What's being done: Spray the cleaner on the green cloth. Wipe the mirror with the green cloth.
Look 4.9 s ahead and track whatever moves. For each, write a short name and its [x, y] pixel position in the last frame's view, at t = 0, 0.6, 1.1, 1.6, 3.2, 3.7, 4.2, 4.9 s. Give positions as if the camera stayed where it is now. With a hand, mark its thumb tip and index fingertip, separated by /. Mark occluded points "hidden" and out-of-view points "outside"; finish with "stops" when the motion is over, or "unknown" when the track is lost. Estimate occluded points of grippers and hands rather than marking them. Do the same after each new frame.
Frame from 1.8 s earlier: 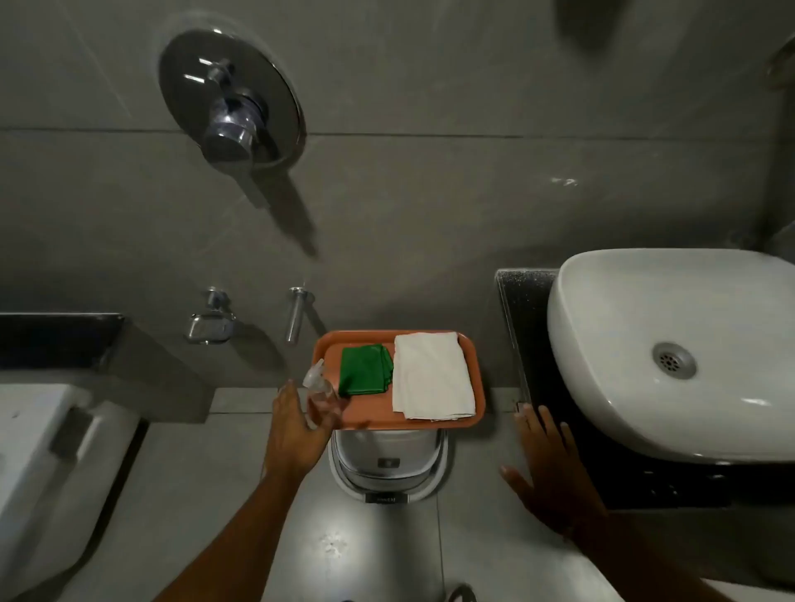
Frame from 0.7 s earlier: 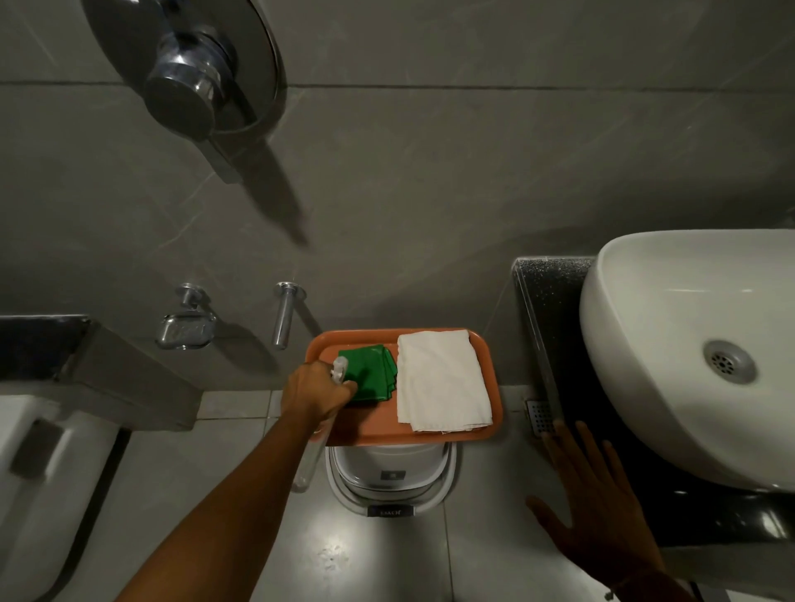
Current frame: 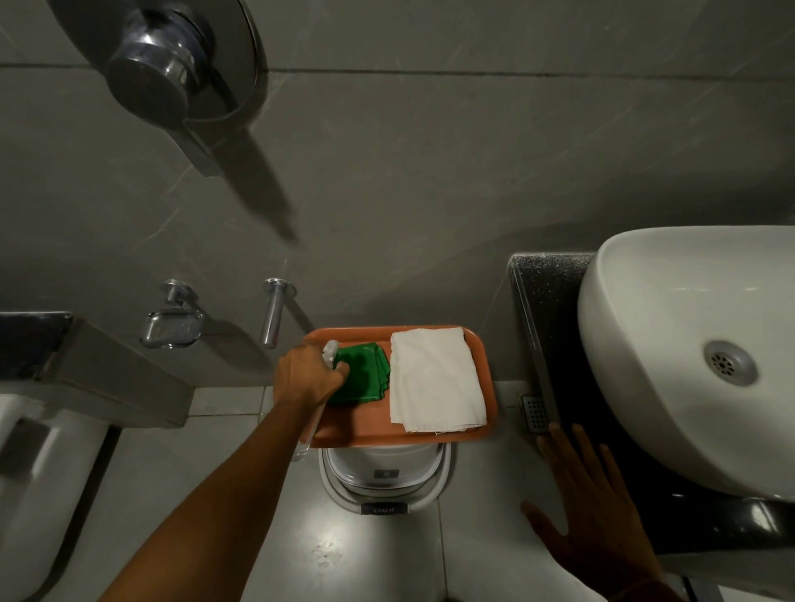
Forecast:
left hand: [342, 361]/[327, 366] [329, 360]/[310, 367] [328, 417]/[286, 410] [359, 383]/[341, 357] unknown
right hand: [522, 497]/[544, 443] [521, 497]/[543, 444] [518, 491]/[538, 420] [388, 382]/[394, 346] unknown

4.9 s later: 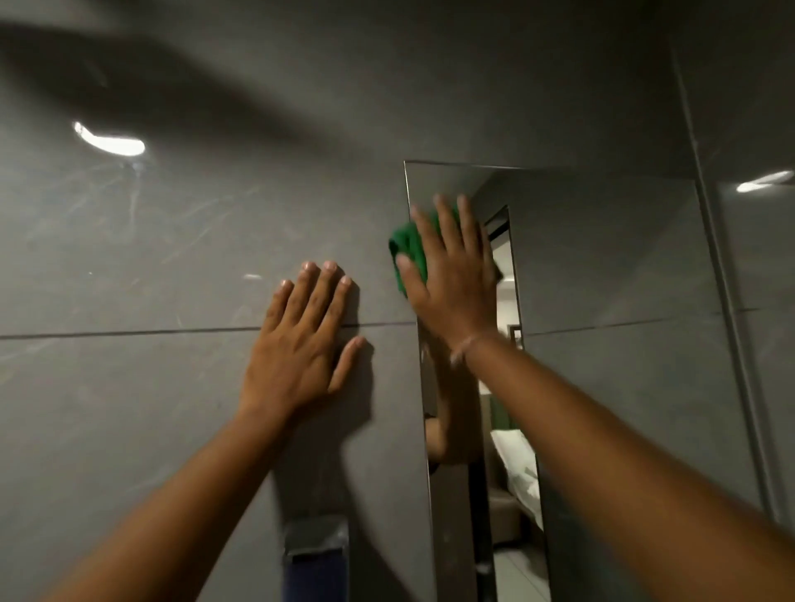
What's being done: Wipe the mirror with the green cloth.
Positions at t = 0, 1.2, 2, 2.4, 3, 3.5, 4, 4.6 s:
green cloth: [437, 251] [671, 235] [492, 414] [501, 241] [431, 386] [643, 227] outside [607, 329]
right hand: [407, 281]/[424, 231] [671, 232]/[685, 206] [464, 400]/[474, 346] [484, 271]/[497, 224] [391, 395]/[392, 335] [636, 209]/[650, 178] [639, 587]/[661, 541] [610, 323]/[630, 287]

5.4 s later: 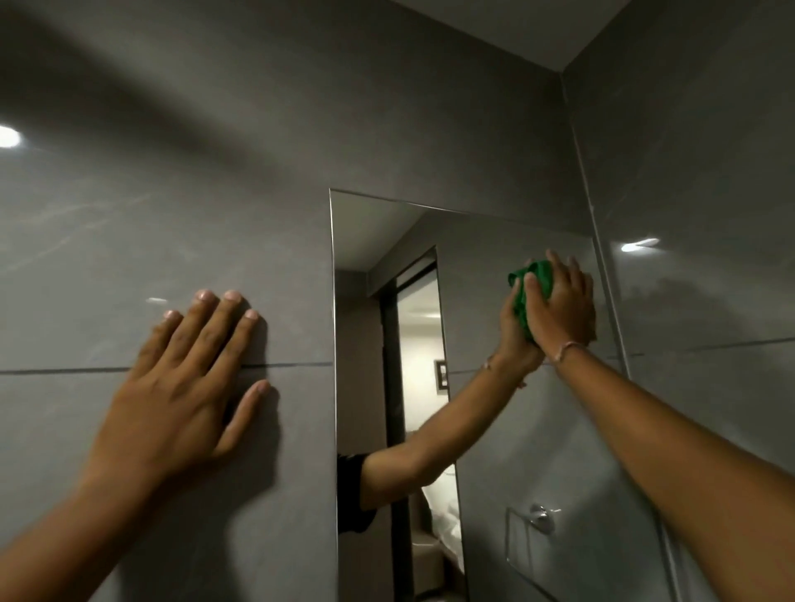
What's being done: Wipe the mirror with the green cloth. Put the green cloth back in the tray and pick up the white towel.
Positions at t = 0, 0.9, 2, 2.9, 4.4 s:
green cloth: [539, 295] [397, 319] [402, 361] [259, 405] hidden
left hand: [258, 382]/[238, 312] [259, 390]/[246, 315] [316, 383]/[305, 375] [217, 322]/[219, 338] unknown
right hand: [521, 272]/[538, 248] [370, 349]/[369, 288] [357, 365]/[375, 325] [304, 381]/[310, 346] unknown

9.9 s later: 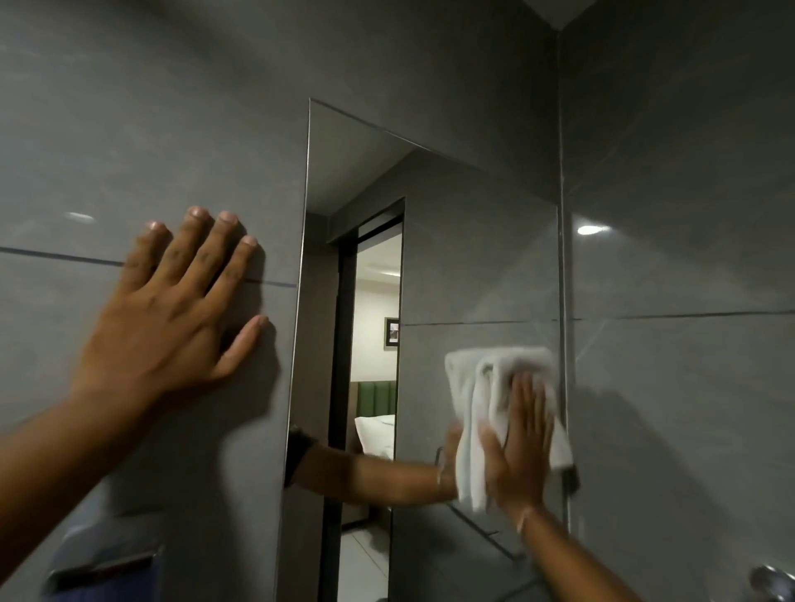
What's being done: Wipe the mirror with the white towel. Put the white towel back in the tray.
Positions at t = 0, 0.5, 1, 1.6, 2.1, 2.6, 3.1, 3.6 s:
folded white towel: [517, 425] [361, 455] [493, 257] [352, 295] [280, 346] outside hidden hidden
left hand: [259, 317]/[236, 233] [260, 318]/[237, 237] [253, 311]/[232, 235] [331, 284]/[294, 300] [246, 294]/[257, 283] outside unknown
right hand: [483, 423]/[518, 379] [284, 466]/[324, 380] [451, 246]/[492, 221] [308, 307]/[336, 261] [327, 335]/[367, 295] outside unknown

